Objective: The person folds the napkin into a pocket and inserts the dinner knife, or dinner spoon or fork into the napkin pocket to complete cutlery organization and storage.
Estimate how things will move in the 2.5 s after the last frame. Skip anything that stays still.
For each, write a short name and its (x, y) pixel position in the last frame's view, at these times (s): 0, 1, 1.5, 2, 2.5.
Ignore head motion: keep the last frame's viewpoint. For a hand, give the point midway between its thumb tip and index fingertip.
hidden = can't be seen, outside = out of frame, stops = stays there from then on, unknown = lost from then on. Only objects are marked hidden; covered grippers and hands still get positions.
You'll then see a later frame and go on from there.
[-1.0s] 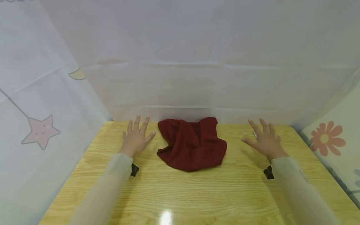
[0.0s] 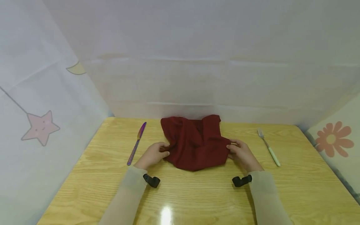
dark red cloth napkin: (195, 143) (197, 142) (194, 150) (194, 150) (196, 143)
left hand: (164, 149) (148, 128) (159, 147) (155, 146) (151, 141)
right hand: (222, 143) (239, 133) (226, 148) (222, 154) (236, 145)

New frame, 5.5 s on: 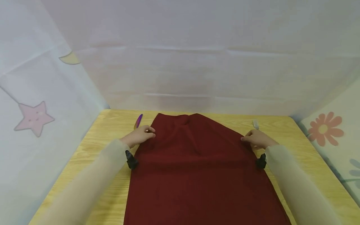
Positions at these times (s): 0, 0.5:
left hand: (150, 134) (152, 124)

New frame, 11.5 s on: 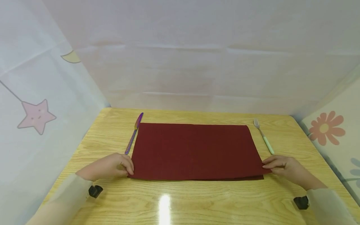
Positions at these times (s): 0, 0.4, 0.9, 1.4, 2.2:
left hand: (127, 174) (128, 171) (131, 166) (130, 162) (137, 146)
right hand: (261, 169) (259, 174) (255, 167) (255, 169) (242, 150)

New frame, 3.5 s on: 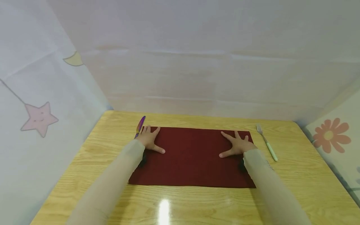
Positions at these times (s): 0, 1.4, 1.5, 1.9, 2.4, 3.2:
left hand: (157, 138) (185, 140) (189, 138) (199, 132) (215, 132) (226, 133)
right hand: (216, 144) (260, 170) (260, 173) (254, 176) (253, 170) (245, 158)

